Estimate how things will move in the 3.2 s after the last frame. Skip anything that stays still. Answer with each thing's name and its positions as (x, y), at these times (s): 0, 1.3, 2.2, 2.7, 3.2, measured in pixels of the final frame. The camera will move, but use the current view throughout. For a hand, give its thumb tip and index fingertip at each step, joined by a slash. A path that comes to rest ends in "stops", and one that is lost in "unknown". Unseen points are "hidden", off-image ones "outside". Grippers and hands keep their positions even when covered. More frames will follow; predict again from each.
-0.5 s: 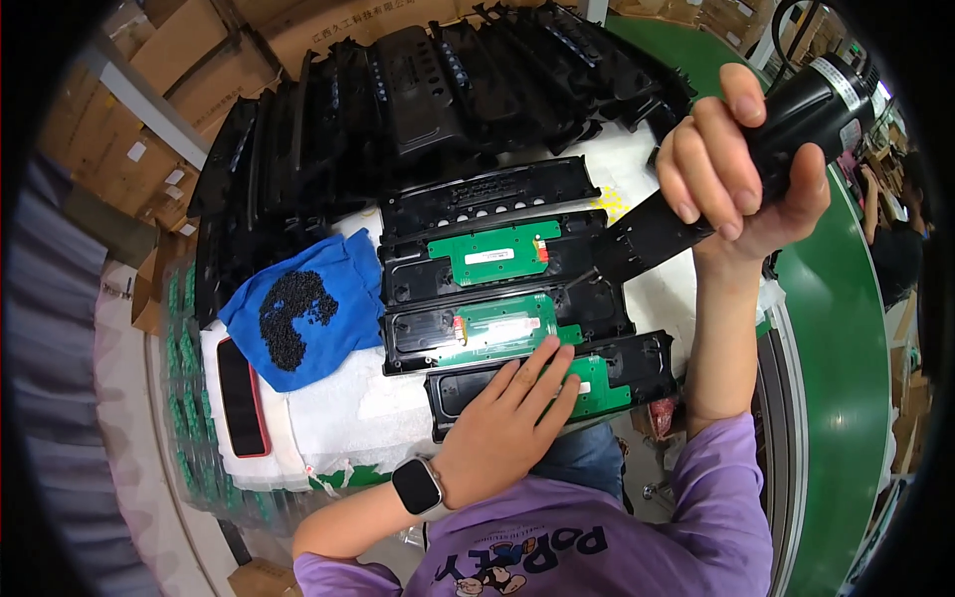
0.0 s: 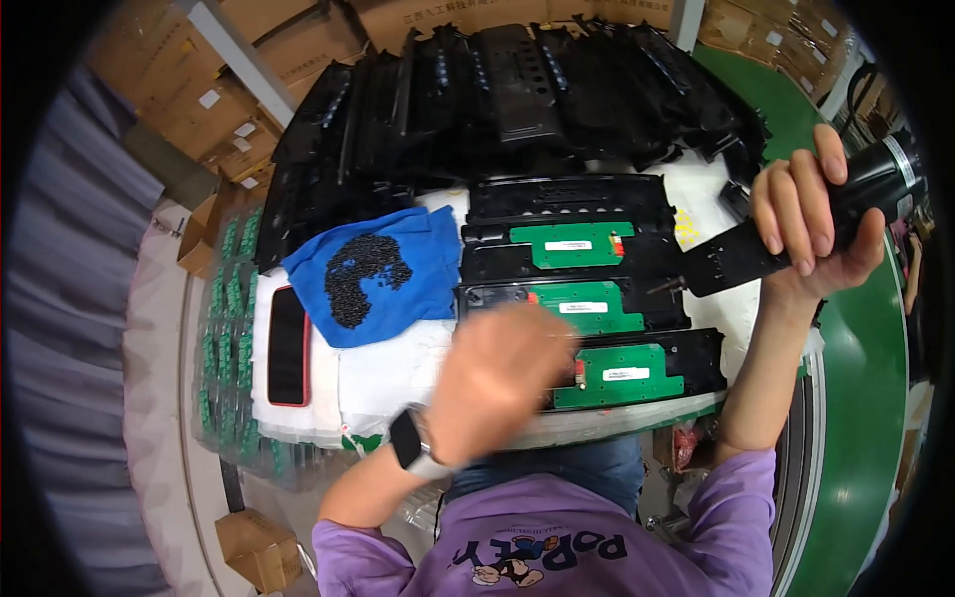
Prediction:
black electric screwdriver: (798, 224) (782, 301) (743, 302) (692, 188) (640, 177)
left hand: (542, 360)/(550, 328) (533, 288)/(545, 290) (533, 297)/(545, 294) (508, 276)/(514, 276) (518, 286)/(522, 294)
right hand: (885, 236)/(836, 168) (875, 379)/(841, 246) (832, 343)/(785, 236) (648, 177)/(628, 149) (568, 184)/(583, 190)

